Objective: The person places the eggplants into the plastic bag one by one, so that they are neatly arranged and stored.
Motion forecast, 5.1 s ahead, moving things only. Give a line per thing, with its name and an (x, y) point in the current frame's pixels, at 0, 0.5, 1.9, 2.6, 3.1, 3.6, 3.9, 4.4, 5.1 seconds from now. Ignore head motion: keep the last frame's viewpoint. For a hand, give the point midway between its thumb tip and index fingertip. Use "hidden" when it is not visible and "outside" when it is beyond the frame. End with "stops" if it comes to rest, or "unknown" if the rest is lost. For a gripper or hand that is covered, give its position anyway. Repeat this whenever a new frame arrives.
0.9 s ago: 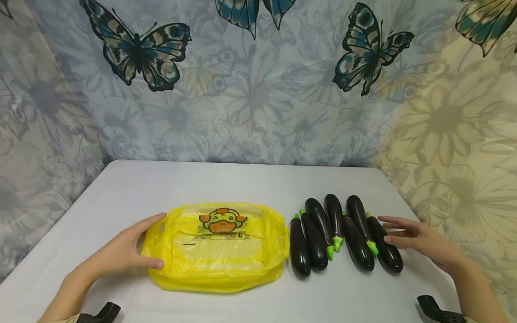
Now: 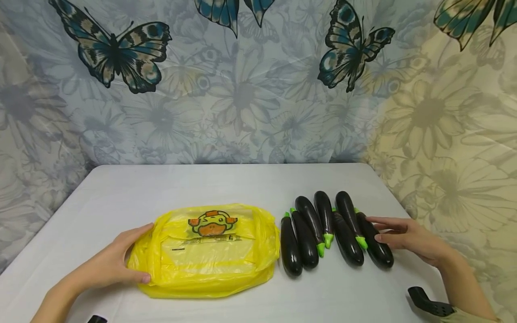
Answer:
dark purple eggplant: (376, 242) (378, 243) (379, 227) (371, 221) (340, 218) (286, 224) (244, 235) (196, 249) (164, 254)
right hand: (382, 229) (384, 230) (391, 216) (383, 208) (351, 204) (294, 209) (252, 219) (201, 234) (169, 243)

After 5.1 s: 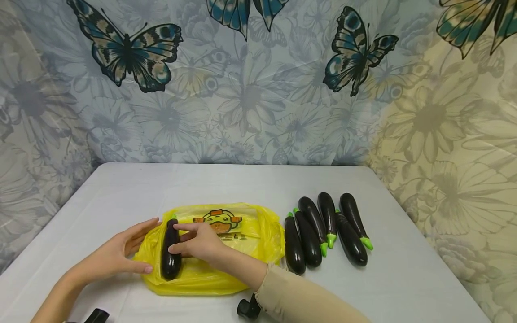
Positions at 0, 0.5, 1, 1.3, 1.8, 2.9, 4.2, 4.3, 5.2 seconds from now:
right hand: (176, 239) (177, 242) (176, 243) (174, 244) (176, 245) (188, 252) (315, 203) (325, 200) (373, 199)

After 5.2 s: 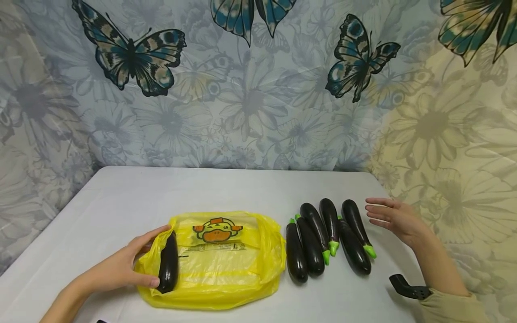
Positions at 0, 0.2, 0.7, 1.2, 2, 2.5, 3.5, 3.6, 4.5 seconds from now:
right hand: (376, 205) (376, 209) (375, 211) (371, 211) (365, 212) (362, 215) (361, 217) (361, 217) (366, 215)

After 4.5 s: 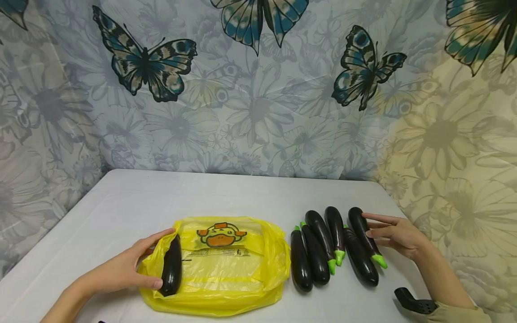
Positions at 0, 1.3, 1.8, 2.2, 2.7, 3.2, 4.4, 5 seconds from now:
dark purple eggplant: (364, 234) (364, 230) (363, 229) (352, 224) (303, 224) (241, 239) (196, 250) (193, 251)
right hand: (373, 223) (376, 223) (376, 221) (364, 214) (314, 212) (248, 227) (200, 242) (196, 244)

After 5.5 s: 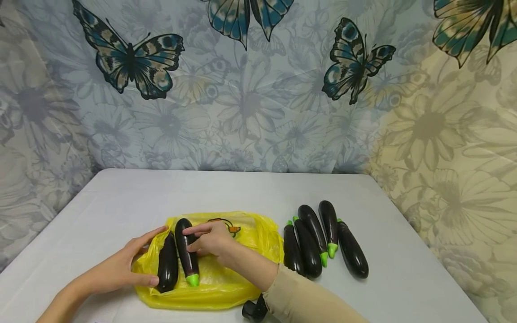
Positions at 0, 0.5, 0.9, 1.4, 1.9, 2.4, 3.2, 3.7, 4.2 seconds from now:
right hand: (191, 241) (196, 241) (197, 243) (197, 245) (200, 240) (207, 235) (232, 225) (280, 219) (349, 225)

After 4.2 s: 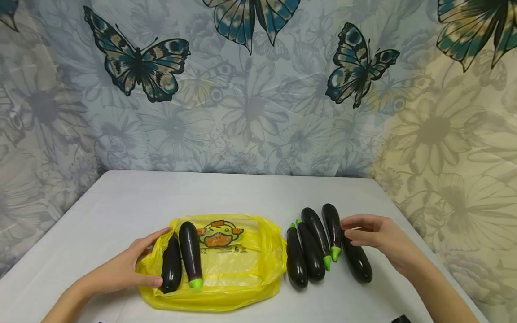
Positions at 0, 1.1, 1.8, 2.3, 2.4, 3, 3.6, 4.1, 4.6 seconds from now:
right hand: (352, 228) (366, 229) (364, 231) (360, 235) (358, 235) (356, 237) (362, 232) stops

